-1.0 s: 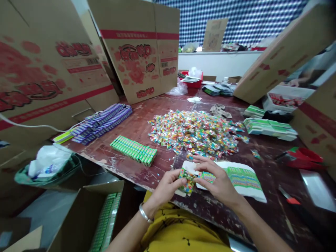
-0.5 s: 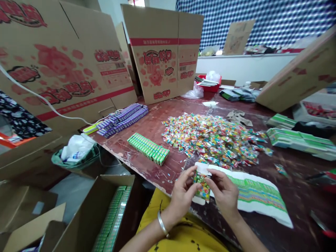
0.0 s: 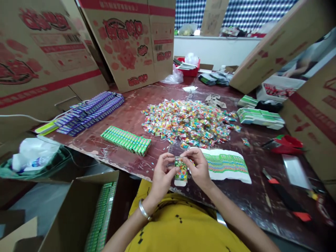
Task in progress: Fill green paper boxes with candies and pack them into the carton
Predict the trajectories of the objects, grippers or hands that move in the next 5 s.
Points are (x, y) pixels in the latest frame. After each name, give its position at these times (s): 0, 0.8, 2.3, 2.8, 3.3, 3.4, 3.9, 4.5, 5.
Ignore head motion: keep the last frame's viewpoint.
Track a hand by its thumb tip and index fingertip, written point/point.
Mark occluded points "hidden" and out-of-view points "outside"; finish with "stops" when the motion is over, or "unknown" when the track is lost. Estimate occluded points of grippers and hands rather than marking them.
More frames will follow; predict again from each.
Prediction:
small green candy box: (181, 172) (177, 174) (183, 163) (179, 160) (180, 164) (180, 164) (180, 167) (175, 164) (149, 143)
left hand: (179, 167)/(173, 157) (176, 168)/(175, 160) (184, 165)/(180, 158) (181, 163)/(177, 153) (180, 163)/(173, 154) (179, 163)/(172, 154) (179, 166)/(174, 155) (175, 161)/(170, 154) (151, 145)/(146, 141)
right hand: (185, 159)/(185, 156) (181, 162)/(179, 160) (184, 151)/(184, 154) (183, 159)/(182, 149) (182, 157)/(183, 152) (181, 157)/(182, 151) (179, 155)/(182, 157) (176, 174)/(174, 153) (196, 150)/(195, 144)

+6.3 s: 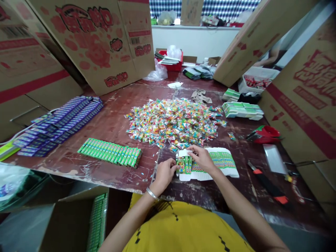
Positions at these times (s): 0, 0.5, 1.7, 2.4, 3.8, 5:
small green candy box: (181, 165) (176, 162) (171, 152) (170, 159) (164, 150) (167, 152)
left hand: (178, 166)/(176, 168) (174, 164)/(171, 167) (169, 152)/(167, 147) (168, 158)/(165, 149) (163, 155)/(162, 151) (166, 153)/(164, 144)
right hand: (189, 152)/(187, 151) (179, 161)/(174, 156) (174, 152)/(176, 151) (172, 150)/(174, 147) (182, 132)/(182, 134) (167, 144)/(165, 144)

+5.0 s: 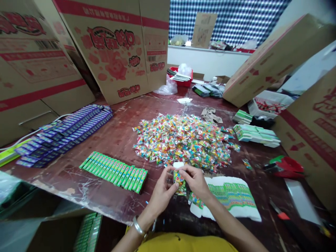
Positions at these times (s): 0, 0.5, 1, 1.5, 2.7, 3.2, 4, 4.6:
small green candy box: (180, 181) (178, 180) (177, 183) (170, 180) hidden hidden hidden hidden
row of filled green boxes: (114, 172) (114, 172) (114, 172) (114, 172) (119, 175) (99, 163) (81, 157) (76, 160)
left hand: (179, 183)/(176, 170) (176, 179)/(171, 170) (175, 181)/(170, 168) (169, 178)/(167, 169) (101, 159)/(92, 157) (80, 148)/(76, 148) (112, 167)/(104, 156) (113, 167)/(82, 164)
right hand: (180, 171)/(177, 170) (177, 169)/(174, 163) (173, 170)/(177, 170) (173, 195)/(169, 169) (145, 193)/(149, 173) (122, 177)/(127, 162) (118, 168)/(120, 152) (98, 157)/(96, 154)

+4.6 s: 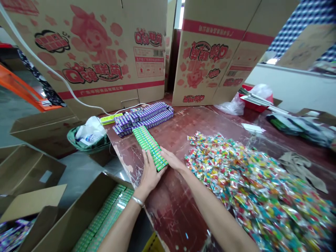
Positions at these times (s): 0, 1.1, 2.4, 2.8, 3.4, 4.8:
row of filled green boxes: (150, 147) (163, 154) stops
left hand: (165, 167)/(148, 151) outside outside/(242, 250) outside outside outside/(244, 240)
right hand: (162, 152)/(158, 146) outside outside outside outside (249, 247)/outside

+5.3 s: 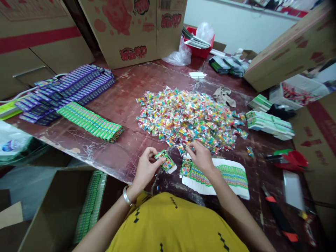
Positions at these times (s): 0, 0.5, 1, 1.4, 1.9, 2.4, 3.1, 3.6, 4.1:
small green candy box: (166, 161) (159, 156) (170, 159) (170, 157) (174, 163) (173, 164) (167, 160) (120, 129) (122, 134)
left hand: (165, 159)/(158, 155) (159, 162)/(158, 158) (170, 164)/(171, 155) (169, 163)/(168, 149) (173, 165)/(172, 155) (170, 165)/(170, 151) (167, 160)/(165, 149) (122, 131)/(121, 124) (189, 176)/(186, 154)
right hand: (186, 149)/(187, 148) (180, 150)/(179, 148) (177, 144)/(179, 142) (173, 151)/(172, 152) (177, 154)/(177, 155) (173, 153)/(176, 153) (166, 173)/(168, 148) (187, 159)/(187, 146) (189, 162)/(188, 154)

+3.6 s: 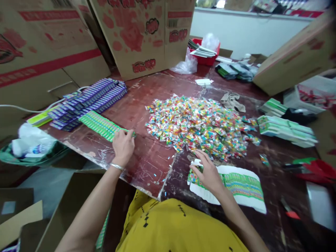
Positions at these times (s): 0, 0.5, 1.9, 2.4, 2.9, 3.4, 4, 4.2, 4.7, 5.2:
small green candy box: (194, 175) (196, 172) (192, 173) (188, 172) (187, 166) (185, 174) (183, 173) (182, 174) (178, 172) (169, 158)
left hand: (133, 136)/(132, 130) (197, 183)/(194, 160) (190, 174)/(191, 168) (189, 176)/(193, 171) (183, 166)/(179, 153) (184, 168)/(179, 159) (182, 170)/(182, 158) (182, 170)/(183, 160) (178, 166)/(174, 159) (167, 163)/(165, 156)
right hand: (194, 165)/(195, 151) (197, 168)/(196, 160) (200, 162)/(196, 157) (192, 173)/(196, 171) (191, 165)/(192, 156) (187, 163)/(191, 161) (186, 161)/(188, 165) (187, 164)/(187, 166) (177, 186)/(179, 157) (196, 150)/(197, 147)

